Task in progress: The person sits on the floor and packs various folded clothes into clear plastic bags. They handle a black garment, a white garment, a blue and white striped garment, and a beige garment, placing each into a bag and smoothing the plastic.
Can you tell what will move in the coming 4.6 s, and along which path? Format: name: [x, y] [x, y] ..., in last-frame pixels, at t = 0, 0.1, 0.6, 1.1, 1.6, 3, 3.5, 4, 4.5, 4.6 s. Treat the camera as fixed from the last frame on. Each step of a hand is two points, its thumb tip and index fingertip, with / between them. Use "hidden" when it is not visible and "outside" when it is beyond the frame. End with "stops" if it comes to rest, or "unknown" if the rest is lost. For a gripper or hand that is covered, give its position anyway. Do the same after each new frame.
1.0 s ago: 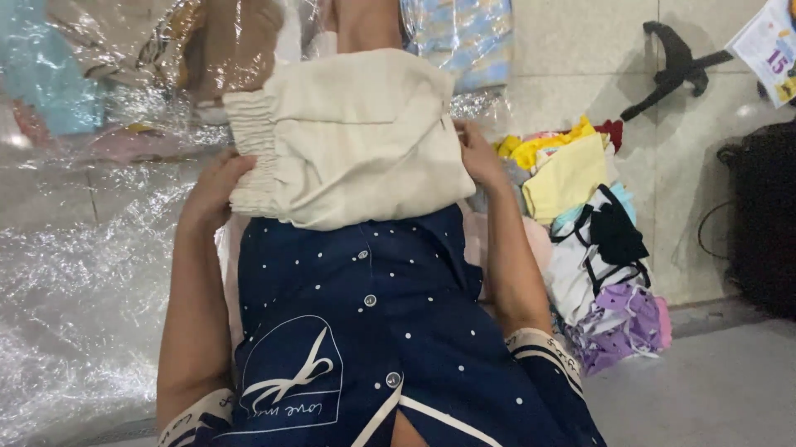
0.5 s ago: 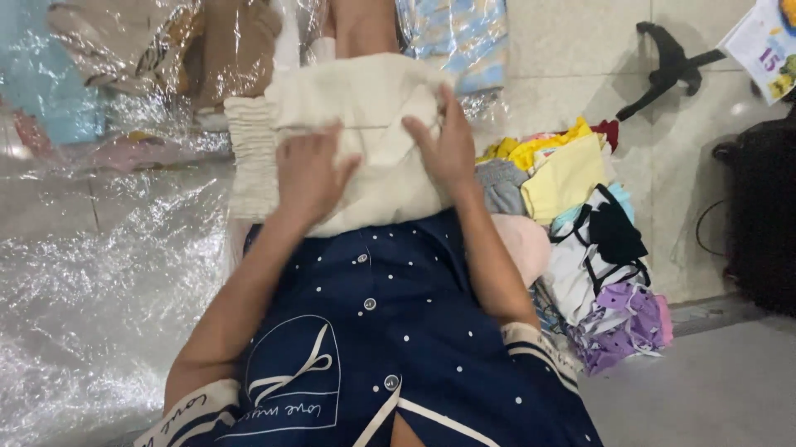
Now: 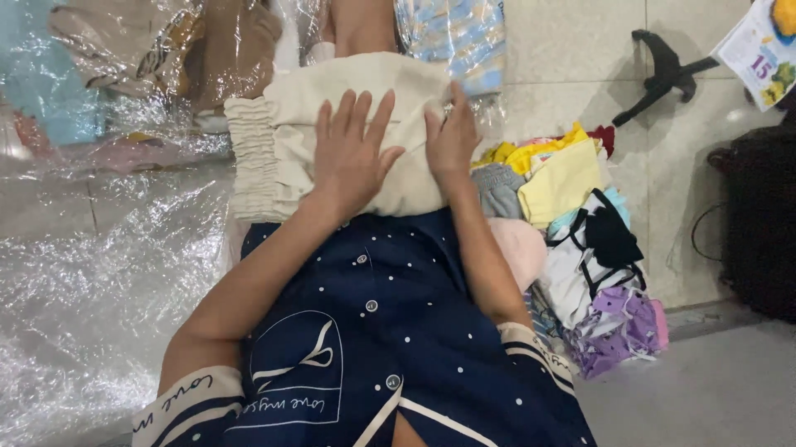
cream shorts with elastic waistband: [348, 139] [353, 142] [352, 152] [345, 145] [352, 143] [371, 157] [361, 158] [355, 152] [382, 153] [379, 154]
left hand: [396, 147]/[382, 97] [386, 147]/[375, 103] [370, 132]/[351, 88] [305, 148]/[266, 103] [290, 161]/[247, 130] [283, 175]/[253, 166] [372, 151]/[349, 106] [392, 182]/[375, 131] [428, 187]/[435, 158] [404, 189]/[411, 161]
right hand: [435, 113]/[456, 87] [428, 116]/[443, 81] [393, 106]/[402, 74] [375, 111]/[380, 69] [322, 145]/[314, 114] [307, 183]/[305, 133] [393, 117]/[407, 85] [435, 150]/[440, 141] [433, 172]/[417, 130] [393, 161]/[379, 129]

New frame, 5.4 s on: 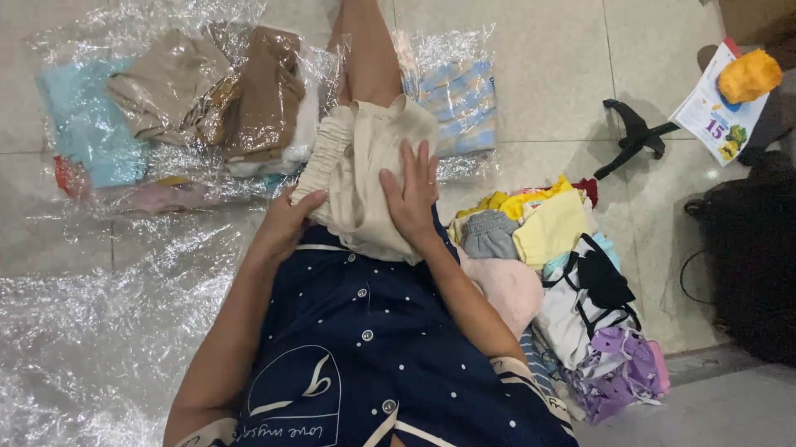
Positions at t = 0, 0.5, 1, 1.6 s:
cream shorts with elastic waistband: [371, 178] [375, 150] [367, 162] [337, 163]
left hand: [330, 191]/[316, 182] [391, 224]/[415, 195] [396, 196]/[366, 133] [262, 210]/[225, 185]
right hand: [381, 174]/[403, 141] [425, 173]/[406, 162] [459, 168]/[487, 129] [368, 164]/[362, 141]

